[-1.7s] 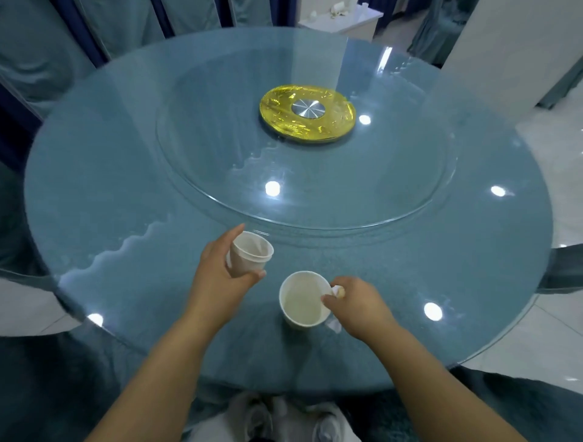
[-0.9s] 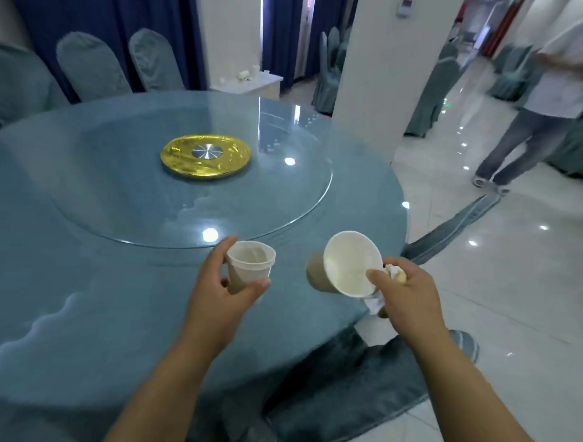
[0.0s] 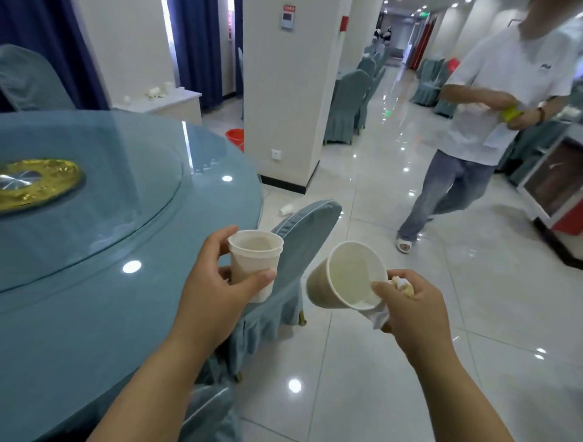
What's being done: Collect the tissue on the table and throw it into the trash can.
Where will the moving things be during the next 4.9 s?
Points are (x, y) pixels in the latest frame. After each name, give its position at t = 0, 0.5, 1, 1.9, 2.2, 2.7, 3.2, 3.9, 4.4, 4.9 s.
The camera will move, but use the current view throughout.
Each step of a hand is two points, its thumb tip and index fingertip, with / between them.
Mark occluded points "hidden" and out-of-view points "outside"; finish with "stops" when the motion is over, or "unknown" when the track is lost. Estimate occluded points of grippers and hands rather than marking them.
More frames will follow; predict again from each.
stack of small white cups: (254, 262) (301, 207) (302, 195) (272, 157) (251, 157) (215, 136) (196, 128) (209, 134) (229, 141) (235, 147)
large brownish paper cup: (349, 277) (386, 199) (380, 168) (317, 131) (287, 124) (250, 117) (226, 114) (232, 123) (244, 135) (246, 143)
crumpled stained tissue: (397, 293) (411, 217) (395, 180) (328, 136) (298, 128) (262, 119) (236, 114) (242, 126) (252, 137) (253, 145)
left hand: (268, 271)/(237, 228) (355, 171)/(333, 147) (363, 150)/(349, 134) (308, 107)/(296, 100) (280, 102)/(267, 98) (234, 86)/(223, 82) (210, 80)/(200, 77) (210, 88)/(207, 88) (232, 99)/(230, 100) (235, 108)/(234, 110)
right hand: (373, 283)/(374, 278) (410, 189)/(412, 183) (403, 151)/(403, 149) (329, 108)/(330, 107) (297, 100)/(298, 99) (254, 89)/(254, 89) (228, 84)/(228, 84) (229, 92)/(229, 93) (243, 103)/(246, 106) (245, 112)/(250, 115)

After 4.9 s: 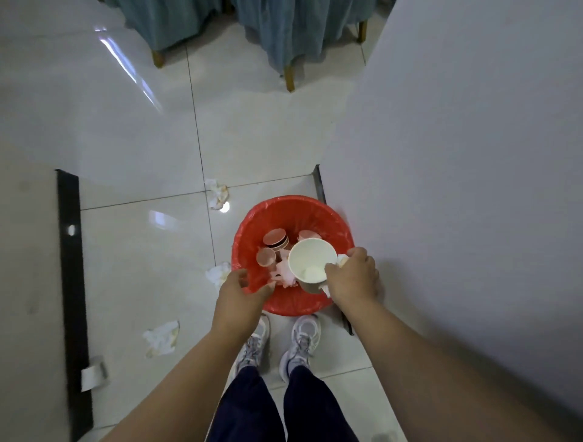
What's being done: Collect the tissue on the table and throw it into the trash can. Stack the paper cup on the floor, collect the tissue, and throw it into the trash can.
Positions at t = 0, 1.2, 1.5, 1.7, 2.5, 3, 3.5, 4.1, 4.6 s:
large brownish paper cup: (312, 262) (290, 235) (290, 235) (290, 235) (290, 235) hidden hidden hidden hidden
crumpled stained tissue: (341, 262) (314, 261) (314, 261) (314, 261) hidden hidden hidden hidden hidden
left hand: (273, 280)/(254, 268) (299, 394)/(289, 380) outside outside outside outside outside outside outside
right hand: (328, 262)/(351, 249) (371, 433)/(373, 436) outside outside outside outside outside outside outside

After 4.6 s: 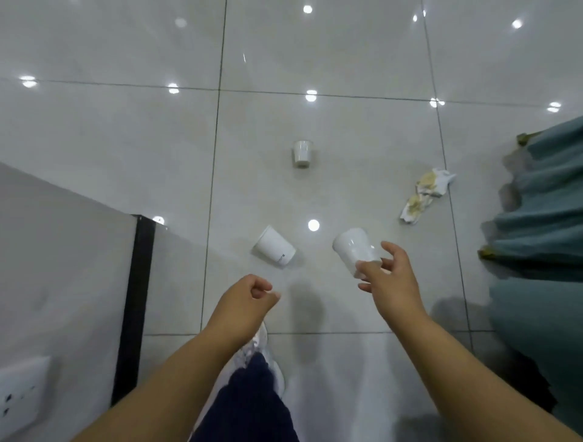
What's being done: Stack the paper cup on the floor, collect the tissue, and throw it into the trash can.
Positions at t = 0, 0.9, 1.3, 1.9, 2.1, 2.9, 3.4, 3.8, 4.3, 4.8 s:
small white cup: (355, 251) (332, 154) (335, 158) (339, 179) (331, 181) (259, 174) (249, 190) (297, 184) (363, 183) (380, 177)
small white cup: (302, 153) (302, 153) (302, 153) (308, 166) (312, 166) (256, 164) (246, 180) (296, 175) (362, 183) (376, 177)
large white paper cup: (275, 247) (275, 247) (275, 247) (275, 247) (275, 247) (275, 247) (269, 233) (313, 199) (361, 187) (379, 179)
left hand: (276, 287)/(271, 285) (291, 211)/(276, 208) (300, 156)/(288, 141) (304, 152)/(304, 156) (305, 153)/(307, 157) (270, 169)/(241, 145) (259, 187)/(238, 165) (308, 182)/(294, 164) (373, 192)/(359, 153) (392, 184)/(378, 158)
right hand: (360, 259)/(379, 238) (332, 161)/(341, 150) (337, 167)/(344, 154) (341, 190)/(345, 175) (334, 193)/(334, 177) (277, 224)/(280, 195) (269, 245)/(272, 220) (307, 211)/(315, 182) (354, 199)/(370, 171) (403, 203)/(420, 195)

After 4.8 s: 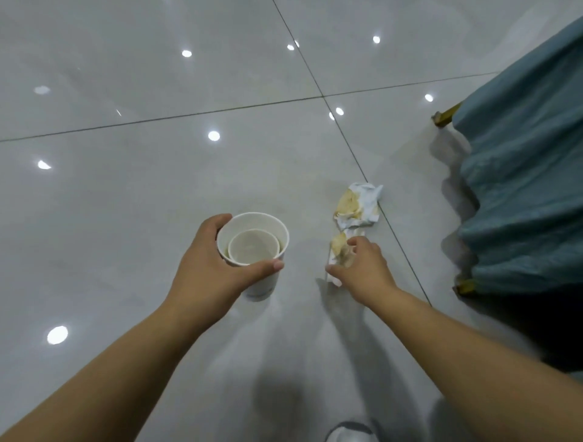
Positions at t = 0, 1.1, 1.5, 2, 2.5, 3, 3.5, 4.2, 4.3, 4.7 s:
small white cup: (253, 251) (281, 223) (236, 254) (121, 262) hidden hidden hidden hidden hidden hidden
small white cup: (253, 247) (282, 220) (236, 250) (115, 253) hidden hidden hidden hidden hidden hidden
large white paper cup: (254, 254) (282, 226) (237, 255) (119, 269) hidden hidden hidden hidden hidden hidden
crumpled stained tissue: (341, 253) (338, 219) (316, 266) (314, 257) hidden hidden hidden hidden hidden hidden
crumpled stained tissue: (358, 205) (355, 207) (315, 260) (306, 251) hidden hidden hidden hidden hidden hidden
left hand: (280, 262)/(238, 212) (305, 228)/(264, 189) (260, 260)/(221, 221) (177, 273)/(109, 202) unknown
right hand: (326, 265)/(347, 239) (339, 224)/(343, 205) (315, 267)/(312, 250) (295, 256)/(296, 234) unknown

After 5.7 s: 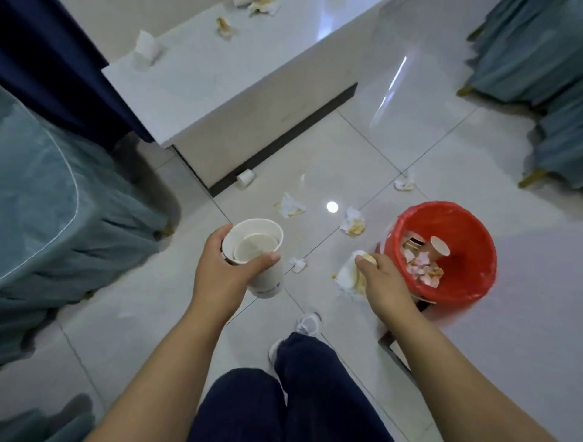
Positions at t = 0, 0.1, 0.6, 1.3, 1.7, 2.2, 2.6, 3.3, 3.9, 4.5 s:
small white cup: (256, 251) (268, 227) (294, 204) (307, 209) (307, 200) (306, 195) (299, 191) (273, 187) (294, 186) (315, 163)
small white cup: (255, 247) (268, 223) (294, 203) (307, 208) (308, 199) (307, 194) (299, 191) (274, 186) (294, 185) (316, 162)
large white paper cup: (256, 255) (266, 237) (293, 212) (311, 211) (312, 201) (308, 195) (300, 192) (277, 188) (305, 191) (327, 166)
crumpled stained tissue: (361, 264) (363, 250) (331, 244) (306, 264) (325, 251) (353, 224) (339, 226) (291, 216) (328, 224) (369, 191)
crumpled stained tissue: (351, 276) (353, 261) (324, 251) (299, 270) (322, 251) (348, 226) (337, 228) (290, 216) (326, 224) (366, 194)
small white tissue scrap: (298, 264) (298, 264) (298, 264) (294, 263) (317, 241) (341, 221) (331, 226) (287, 211) (318, 216) (358, 187)
crumpled stained tissue: (353, 222) (353, 222) (353, 222) (353, 222) (353, 222) (357, 215) (334, 217) (297, 205) (321, 216) (361, 188)
flattened white tissue: (291, 206) (291, 206) (291, 206) (291, 206) (291, 206) (291, 206) (291, 206) (282, 212) (317, 216) (357, 188)
left hand: (275, 254)/(237, 222) (287, 228)/(253, 198) (305, 208)/(296, 186) (312, 216)/(310, 193) (312, 208)/(310, 185) (313, 202)/(309, 179) (305, 200)/(301, 176) (279, 195)/(276, 173) (299, 193)/(294, 169) (322, 170)/(317, 146)
right hand: (361, 254)/(359, 254) (362, 237)/(363, 237) (320, 234)/(327, 230) (292, 271)/(299, 262) (318, 244)/(323, 241) (342, 219)/(359, 212) (332, 222)/(338, 217) (285, 215)/(288, 205) (317, 218)/(320, 218) (355, 188)/(360, 190)

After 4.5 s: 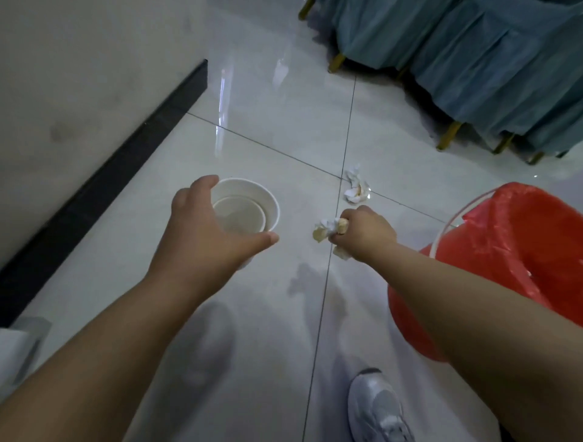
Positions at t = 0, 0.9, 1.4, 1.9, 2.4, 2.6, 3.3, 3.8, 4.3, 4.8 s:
small white cup: (239, 219) (290, 176) (262, 206) (308, 204) (449, 221) (501, 234) outside hidden hidden hidden
small white cup: (239, 216) (290, 174) (262, 204) (308, 201) (450, 218) (503, 230) outside hidden hidden hidden
large white paper cup: (243, 214) (271, 190) (244, 213) (295, 202) (384, 203) (401, 213) (512, 286) (512, 286) hidden hidden
crumpled stained tissue: (341, 226) (336, 189) (308, 211) (415, 232) outside (542, 313) (542, 313) (542, 313) hidden hidden
crumpled stained tissue: (337, 233) (332, 196) (302, 214) (401, 235) (567, 239) (542, 319) (542, 319) (542, 319) hidden hidden
small white tissue scrap: (332, 229) (331, 185) (302, 207) (400, 225) outside (544, 287) hidden hidden hidden hidden
crumpled stained tissue: (328, 227) (326, 187) (295, 209) (383, 218) (549, 217) (559, 323) (559, 323) (559, 323) hidden hidden
flattened white tissue: (322, 231) (325, 186) (295, 212) (376, 227) (539, 214) (566, 321) (566, 321) (566, 321) hidden hidden
twisted stained tissue: (356, 187) (350, 180) (309, 197) (412, 200) outside (562, 312) (562, 312) (562, 312) hidden hidden
left hand: (277, 232)/(218, 167) (317, 175)/(274, 142) (296, 211)/(245, 165) (354, 222)/(286, 153) (506, 254)/(438, 154) (555, 273)/(494, 175) outside (454, 278)/(427, 232) (113, 426)/(96, 405) (31, 379)/outside
right hand: (331, 234)/(341, 232) (333, 193)/(335, 190) (311, 211)/(310, 205) (406, 242)/(410, 224) (575, 242)/outside (540, 262)/(561, 237) outside (545, 267)/(544, 277) (218, 379)/(231, 381) (167, 394)/(178, 397)

